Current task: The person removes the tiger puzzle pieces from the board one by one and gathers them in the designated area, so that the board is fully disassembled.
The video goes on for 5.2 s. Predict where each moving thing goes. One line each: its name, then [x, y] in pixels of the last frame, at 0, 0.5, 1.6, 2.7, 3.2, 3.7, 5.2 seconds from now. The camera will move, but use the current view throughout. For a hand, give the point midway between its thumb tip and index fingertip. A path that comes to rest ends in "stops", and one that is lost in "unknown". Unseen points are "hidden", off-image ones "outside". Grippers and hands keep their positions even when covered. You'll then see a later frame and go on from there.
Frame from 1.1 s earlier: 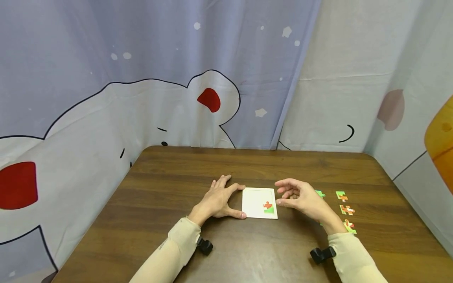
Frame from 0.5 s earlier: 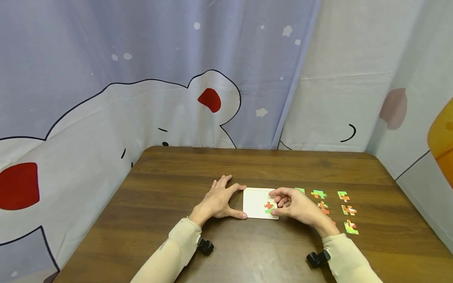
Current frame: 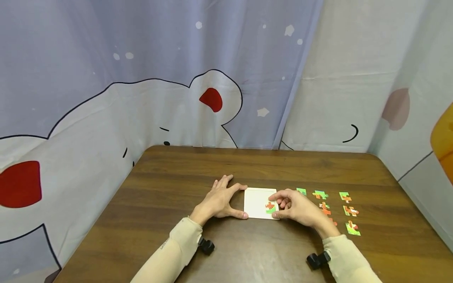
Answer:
green and orange corner puzzle piece: [271, 208] [271, 210] [271, 209] [294, 191] [307, 193] [309, 206] [307, 218]
right hand: [268, 207] [268, 209] [267, 208] [289, 191] [303, 192] [306, 205] [303, 218]

